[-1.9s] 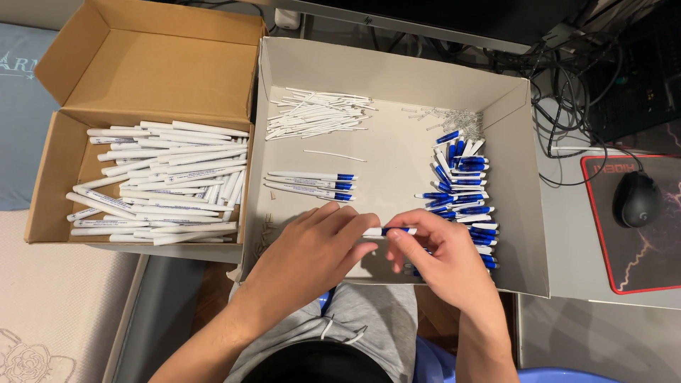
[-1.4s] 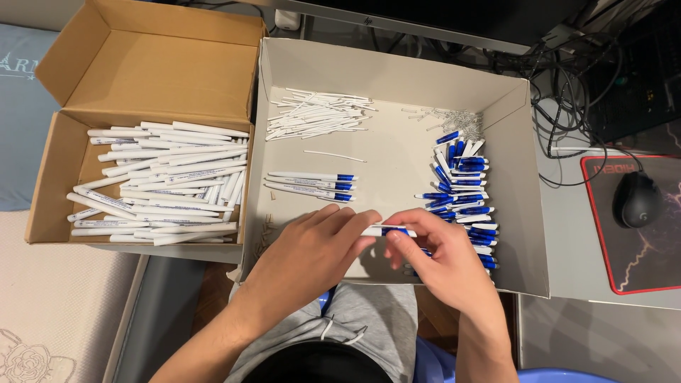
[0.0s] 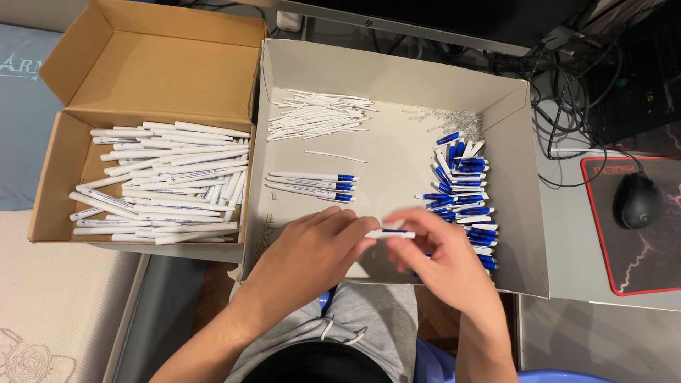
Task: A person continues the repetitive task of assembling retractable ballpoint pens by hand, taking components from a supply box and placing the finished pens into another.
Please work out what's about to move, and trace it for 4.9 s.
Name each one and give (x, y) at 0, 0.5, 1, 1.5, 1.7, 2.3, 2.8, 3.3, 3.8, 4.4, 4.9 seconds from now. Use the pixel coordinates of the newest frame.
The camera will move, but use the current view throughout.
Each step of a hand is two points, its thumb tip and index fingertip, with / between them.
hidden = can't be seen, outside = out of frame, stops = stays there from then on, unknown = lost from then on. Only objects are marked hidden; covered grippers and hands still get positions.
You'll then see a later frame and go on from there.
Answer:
white pen with blue cap: (368, 234) (368, 235) (368, 236) (369, 237) (369, 239) (369, 234) (371, 235) (357, 197) (310, 151) (350, 157) (331, 168)
left hand: (367, 240)/(367, 232) (367, 241)/(371, 231) (367, 241)/(369, 230) (365, 243)/(370, 229) (369, 248)/(371, 234) (365, 242)/(370, 230) (346, 243)/(372, 227) (355, 216)/(357, 204) (306, 158)/(275, 62) (324, 156)/(337, 142) (301, 162)/(317, 159)
right hand: (392, 241)/(381, 226) (399, 231)/(384, 243) (397, 234)/(382, 239) (399, 235)/(390, 231) (399, 229)/(392, 242) (390, 243)/(382, 222) (394, 238)/(388, 232) (423, 214)/(401, 197) (397, 223)/(383, 222) stops

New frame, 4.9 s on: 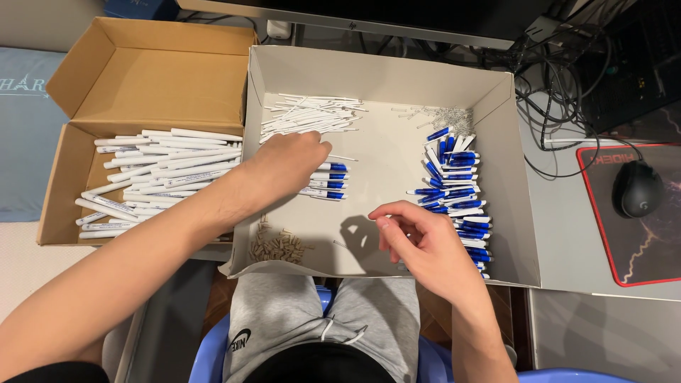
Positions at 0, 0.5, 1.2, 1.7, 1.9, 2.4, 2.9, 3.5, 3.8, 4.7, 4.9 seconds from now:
white pen with blue cap: (317, 166) (316, 170) (300, 167) stops
small metal spring: (338, 244) (338, 244) (358, 220) (372, 204) (373, 214) (367, 219) (367, 222) (367, 223) (358, 225) (379, 212) (376, 215)
thin white ink refill: (339, 156) (339, 156) (339, 156) (339, 156) (339, 156) (339, 156) (331, 154) (339, 95) (219, 106) (350, 216) (348, 220)
left hand: (294, 164)/(310, 161) (292, 164)/(306, 165) (338, 235)/(330, 242) (349, 203)/(343, 213) (363, 212)/(357, 214) (321, 143)/(325, 137) (314, 150)/(315, 146) (309, 107)/(327, 92) (208, 116)/(218, 129) (337, 224)/(339, 227) (336, 228)/(337, 232)
right hand: (384, 222)/(369, 220) (382, 223)/(368, 220) (381, 225)/(364, 220) (384, 219)/(375, 208) (383, 219)/(369, 221) (379, 229)/(364, 232) (378, 231)/(363, 232) (378, 231)/(362, 230) (372, 234)/(361, 239) (395, 217)/(381, 213) (387, 224)/(375, 217)

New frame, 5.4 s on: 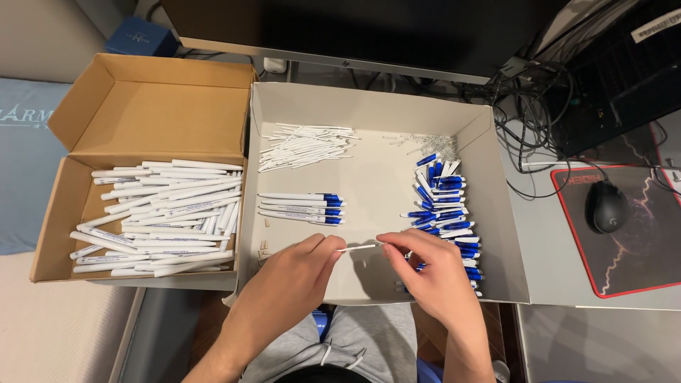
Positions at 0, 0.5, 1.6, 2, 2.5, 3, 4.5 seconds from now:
small metal spring: (379, 244) (376, 241) (370, 255) (365, 263) (362, 264) (367, 259) (360, 247)
thin white ink refill: (353, 248) (350, 245) (357, 256) (354, 266) (355, 269) (363, 263) (345, 254)
left hand: (336, 255)/(337, 258) (329, 252)/(333, 258) (340, 260)/(341, 265) (341, 269)/(357, 257) (347, 271)/(350, 269) (335, 266)/(359, 260) (337, 260)/(348, 253)
right hand: (386, 248)/(376, 243) (392, 246)/(380, 241) (375, 259)/(365, 258) (372, 263)/(373, 272) (371, 264)/(371, 270) (365, 265)/(365, 265) (412, 199)/(410, 196)

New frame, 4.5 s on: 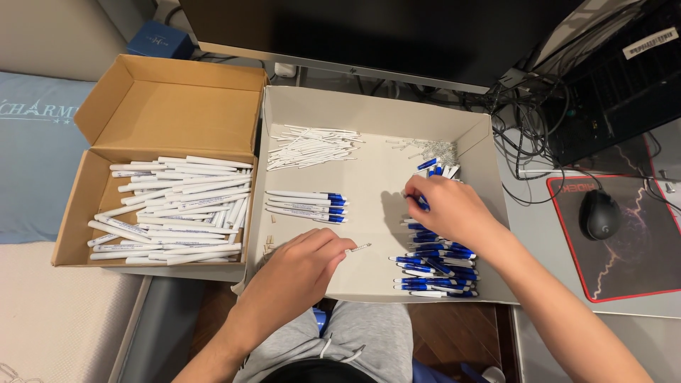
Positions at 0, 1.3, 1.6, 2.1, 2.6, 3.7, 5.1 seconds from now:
small metal spring: (363, 246) (369, 226) (390, 221) (390, 204) (381, 202) hidden hidden
thin white ink refill: (349, 250) (354, 243) (371, 233) (385, 228) (391, 228) (379, 248) hidden
blue pen cap with white clip: (420, 201) (389, 233) (408, 225) (409, 217) (409, 214) hidden (407, 190)
white pen barrel: hidden hidden hidden (216, 198) (215, 195) (323, 252) (300, 226)
left hand: (340, 258)/(351, 252) (339, 253)/(337, 226) (193, 190)/(200, 188) (213, 208)/(218, 194) (213, 201)/(211, 194) (308, 264)/(305, 253) (300, 236)/(306, 257)
right hand: (414, 202)/(412, 199) (368, 235)/(361, 235) (388, 228)/(396, 230) (388, 218)/(392, 214) (388, 216)/(380, 210) (388, 250)/(380, 248) (411, 197)/(386, 186)

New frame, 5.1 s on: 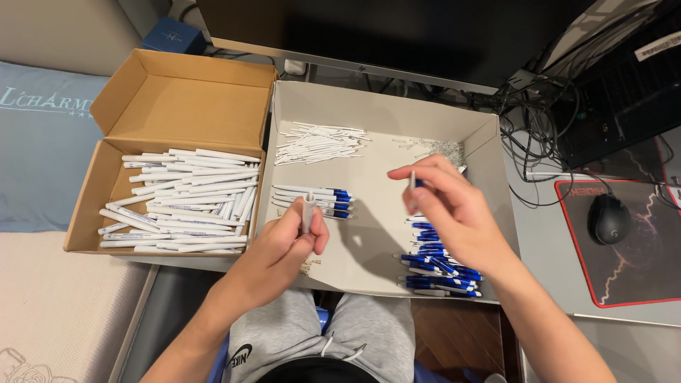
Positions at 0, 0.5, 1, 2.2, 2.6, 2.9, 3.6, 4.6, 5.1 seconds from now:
blue pen cap with white clip: (413, 183) (332, 233) (319, 229) (314, 236) (316, 237) (316, 236) (355, 246) (362, 244) (365, 245)
white pen barrel: (308, 216) (301, 226) (291, 225) (293, 225) (296, 230) (297, 228) (336, 240) (350, 241) (354, 242)
left hand: (308, 226)/(313, 246) (336, 254)/(301, 246) (322, 238)/(292, 245) (310, 243)/(292, 248) (311, 245)/(290, 254) (310, 244)/(289, 253) (351, 250)/(352, 231) (356, 255)/(349, 239) (361, 260)/(357, 238)
right hand: (417, 190)/(392, 179) (336, 235)/(326, 222) (415, 142)/(409, 137) (363, 197)/(360, 195) (308, 268)/(317, 259) (322, 257)/(329, 252) (391, 245)/(386, 244) (375, 244)/(375, 243) (374, 246)/(376, 241)

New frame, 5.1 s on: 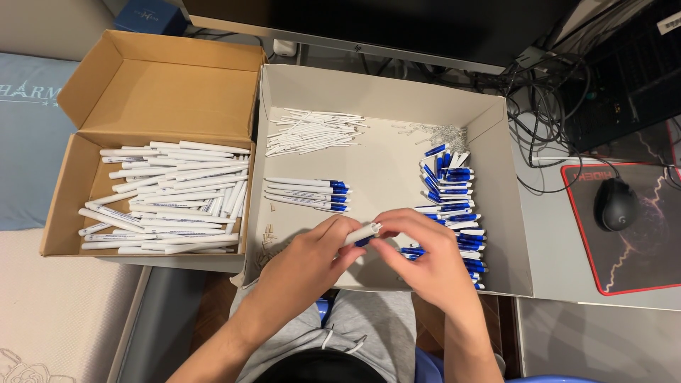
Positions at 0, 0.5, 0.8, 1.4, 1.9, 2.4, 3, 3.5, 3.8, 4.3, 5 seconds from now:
blue pen cap with white clip: (364, 240) (415, 216) (403, 219) (391, 225) (385, 234) (382, 243) (379, 244) (375, 251) (377, 243) (375, 249) (375, 250)
white pen barrel: (352, 237) (338, 218) (342, 228) (344, 233) (339, 237) (342, 244) (343, 244) (351, 248) (347, 243) (354, 248) (354, 250)
left hand: (360, 256)/(356, 233) (344, 228)/(343, 217) (346, 237)/(340, 233) (346, 240)/(341, 237) (345, 242)/(342, 237) (352, 254)/(352, 236) (352, 249)/(351, 238) (356, 254)/(350, 244) (354, 248)/(349, 239) (351, 249)/(353, 243) (355, 253)/(351, 243)
right hand: (374, 242)/(376, 237) (410, 214)/(400, 204) (400, 222)/(385, 212) (392, 229)/(374, 219) (385, 238)/(366, 228) (377, 245)/(377, 244) (376, 249)/(369, 244) (379, 244)/(380, 274) (376, 250)/(370, 240) (381, 243)/(373, 260) (383, 245)/(367, 250)

